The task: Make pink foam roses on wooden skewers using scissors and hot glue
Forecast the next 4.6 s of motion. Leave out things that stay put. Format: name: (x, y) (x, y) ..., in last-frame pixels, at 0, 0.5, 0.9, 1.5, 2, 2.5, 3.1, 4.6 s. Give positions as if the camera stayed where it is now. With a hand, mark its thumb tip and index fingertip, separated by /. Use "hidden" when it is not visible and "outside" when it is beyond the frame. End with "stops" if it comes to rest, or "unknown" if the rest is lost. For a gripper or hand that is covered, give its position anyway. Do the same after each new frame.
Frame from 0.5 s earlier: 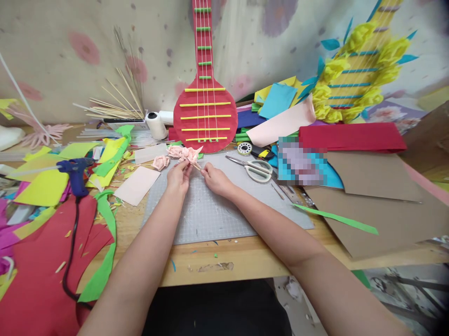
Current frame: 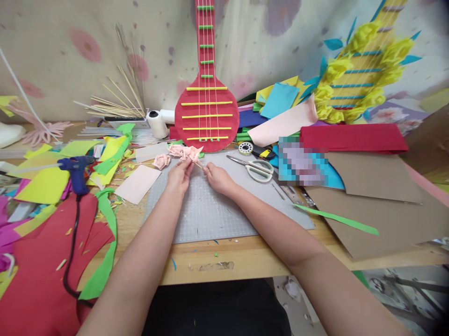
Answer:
wooden skewer: (200, 166) (200, 165) (200, 166) (203, 165) (201, 165) (204, 163) (204, 164) (223, 147)
left hand: (190, 159)/(186, 158) (189, 160)/(176, 162) (189, 161)/(177, 162) (190, 159)/(179, 161) (189, 161)/(175, 164) (192, 159)/(183, 161) (191, 161)/(183, 159) (180, 152)/(170, 151)
right hand: (204, 168)/(204, 173) (204, 168)/(204, 174) (202, 170)/(204, 172) (205, 168)/(206, 172) (204, 169)/(205, 175) (207, 165)/(208, 173) (207, 167)/(210, 172) (226, 157)/(225, 157)

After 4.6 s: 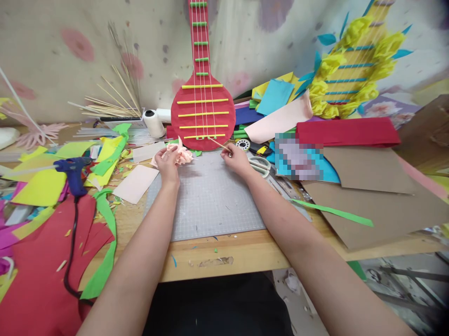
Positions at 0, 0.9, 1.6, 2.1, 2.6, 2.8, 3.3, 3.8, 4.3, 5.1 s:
pink foam rose: (183, 155) (209, 156) (214, 149) (210, 147) (204, 151) (202, 151) (203, 151) (206, 152) (207, 151) (210, 151)
wooden skewer: (220, 145) (221, 151) (223, 149) (219, 154) (216, 155) (215, 154) (216, 150) (216, 151) (216, 151) (218, 144)
left hand: (177, 150)/(167, 150) (199, 152)/(203, 155) (206, 161)/(210, 160) (204, 162)/(205, 161) (206, 163)/(204, 161) (205, 164)/(202, 161) (207, 165)/(202, 160) (207, 166)/(202, 160) (209, 167)/(206, 160) (202, 162)/(202, 158)
right hand: (223, 155)/(222, 155) (217, 156)/(217, 155) (223, 154)/(222, 152) (220, 157)/(217, 154) (211, 161)/(212, 155) (208, 162)/(213, 153) (209, 161)/(216, 154) (209, 161)/(212, 156) stops

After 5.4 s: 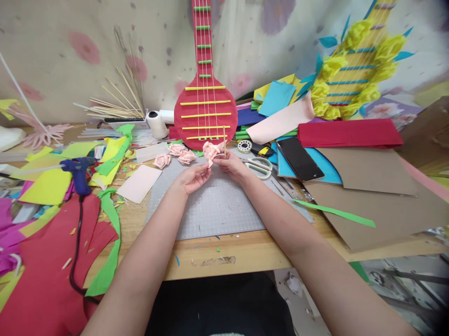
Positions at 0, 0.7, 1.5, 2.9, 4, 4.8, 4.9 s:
pink foam rose: (210, 151) (212, 153) (214, 152) (202, 150) (196, 148) (199, 150) (200, 150)
wooden skewer: (224, 142) (222, 142) (223, 143) (206, 164) (201, 165) (204, 163) (204, 163)
left hand: (207, 165)/(208, 161) (205, 162)/(206, 159) (207, 161)/(199, 160) (197, 161)/(186, 159) (191, 158)/(183, 161) (194, 158)/(190, 156) (195, 159)/(190, 158)
right hand: (213, 161)/(215, 154) (210, 163)/(214, 160) (211, 161)/(216, 161) (209, 161)/(213, 167) (205, 166)/(205, 169) stops

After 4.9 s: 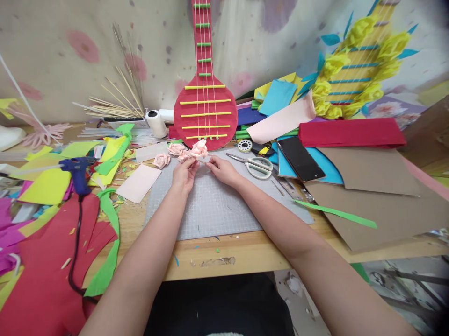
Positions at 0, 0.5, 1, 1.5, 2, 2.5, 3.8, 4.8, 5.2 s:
pink foam rose: (199, 149) (199, 150) (198, 150) (196, 149) (198, 151) (197, 151) (196, 152) (200, 159) (209, 164)
wooden skewer: (204, 162) (203, 162) (202, 160) (202, 162) (203, 160) (204, 162) (204, 163) (222, 142) (219, 149)
left hand: (194, 159)/(190, 158) (194, 160)/(183, 159) (194, 159)/(189, 157) (196, 158)/(187, 160) (197, 159)/(187, 160) (197, 159)/(190, 160) (194, 160)/(183, 162) (196, 163)/(190, 160) (204, 164)/(199, 158)
right hand: (207, 164)/(207, 167) (206, 164)/(206, 171) (204, 166)/(200, 159) (204, 168)/(200, 161) (207, 163)/(210, 167) (207, 163)/(209, 169) (206, 164)/(209, 168) (216, 153)/(219, 154) (211, 160)/(211, 159)

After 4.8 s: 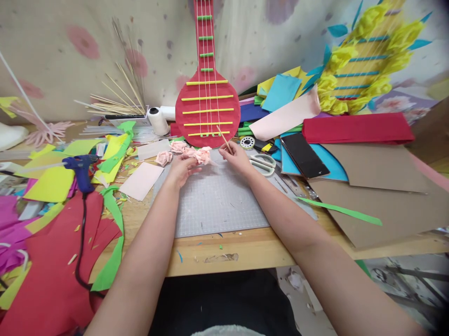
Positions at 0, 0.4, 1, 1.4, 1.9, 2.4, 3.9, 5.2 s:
pink foam rose: (203, 156) (211, 161) (217, 151) (216, 151) (215, 153) (214, 152) (215, 150) (199, 148)
wooden skewer: (224, 139) (222, 146) (229, 143) (231, 143) (229, 143) (228, 144) (218, 144) (210, 146)
left hand: (199, 160)/(193, 157) (206, 162)/(201, 155) (212, 160)/(207, 160) (214, 160)/(207, 162) (214, 161)/(207, 162) (210, 159)/(211, 160) (206, 159)/(206, 155) (200, 158)/(190, 154)
right hand: (218, 150)/(221, 152) (213, 157)/(213, 156) (220, 144)/(222, 152) (219, 145)/(220, 151) (216, 148)/(219, 152) (216, 149)/(218, 152) (215, 161)/(216, 155) (213, 146)/(214, 153)

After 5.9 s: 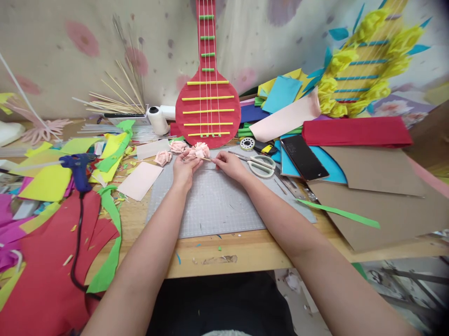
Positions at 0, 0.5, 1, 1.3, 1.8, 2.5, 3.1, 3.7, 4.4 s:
left hand: (199, 160)/(189, 153) (196, 159)/(185, 156) (195, 155)/(183, 155) (194, 154)/(184, 158) (192, 152)/(190, 154) (195, 156)/(185, 158) (194, 158)/(182, 160) (194, 157)/(180, 160) (193, 155)/(184, 157)
right hand: (211, 160)/(217, 164) (208, 162)/(214, 170) (206, 163)/(209, 164) (208, 162)/(209, 170) (205, 164)/(208, 167) (209, 161)/(209, 169) (203, 165)/(200, 173) (205, 163)/(203, 167) (204, 163)/(209, 167)

